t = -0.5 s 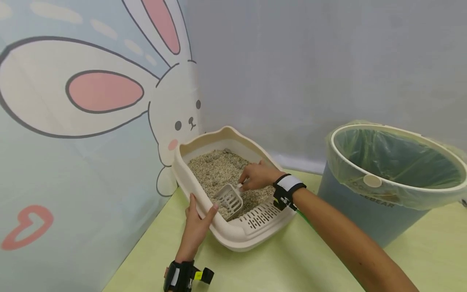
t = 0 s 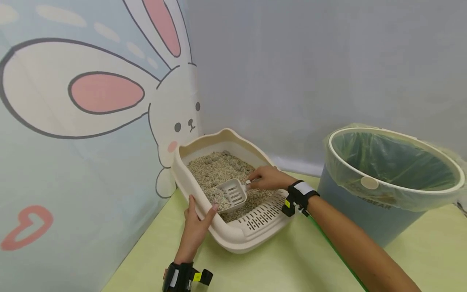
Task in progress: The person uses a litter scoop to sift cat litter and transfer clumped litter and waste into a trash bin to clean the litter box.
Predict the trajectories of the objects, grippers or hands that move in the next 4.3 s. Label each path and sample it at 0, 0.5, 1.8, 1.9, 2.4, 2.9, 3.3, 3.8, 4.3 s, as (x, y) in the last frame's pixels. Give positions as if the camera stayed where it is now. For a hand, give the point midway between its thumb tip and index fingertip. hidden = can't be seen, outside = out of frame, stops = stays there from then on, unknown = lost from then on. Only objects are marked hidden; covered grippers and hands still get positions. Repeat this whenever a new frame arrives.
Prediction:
white slotted litter scoop: (233, 193) (245, 179) (240, 169) (240, 168) (242, 155) (245, 158) (239, 168) (238, 150) (280, 121)
right hand: (251, 187) (266, 179) (262, 167) (262, 167) (264, 156) (267, 162) (263, 170) (264, 152) (309, 125)

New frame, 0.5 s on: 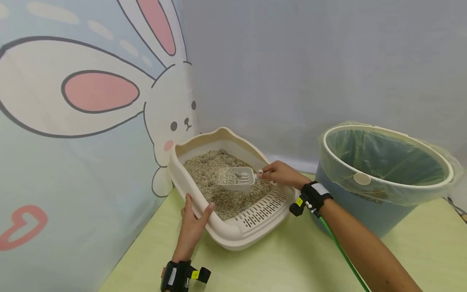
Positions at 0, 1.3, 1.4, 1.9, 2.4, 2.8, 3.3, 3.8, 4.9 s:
white slotted litter scoop: (241, 178) (236, 168) (237, 167) (238, 153) (241, 157) (235, 166) (234, 149) (275, 120) (377, 159)
right hand: (262, 177) (258, 165) (258, 165) (260, 154) (262, 160) (259, 168) (260, 150) (304, 123) (414, 162)

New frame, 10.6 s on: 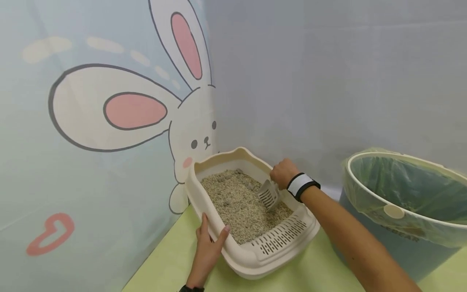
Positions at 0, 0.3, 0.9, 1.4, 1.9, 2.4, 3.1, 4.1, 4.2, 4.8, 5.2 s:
white slotted litter scoop: (270, 194) (268, 195) (265, 195) (261, 195) (258, 196) (253, 197) (241, 201) (230, 198) (233, 194) (249, 188) (251, 181)
right hand: (284, 182) (282, 188) (278, 178) (278, 181) (275, 181) (270, 182) (259, 187) (253, 191) (257, 190) (275, 194) (276, 194)

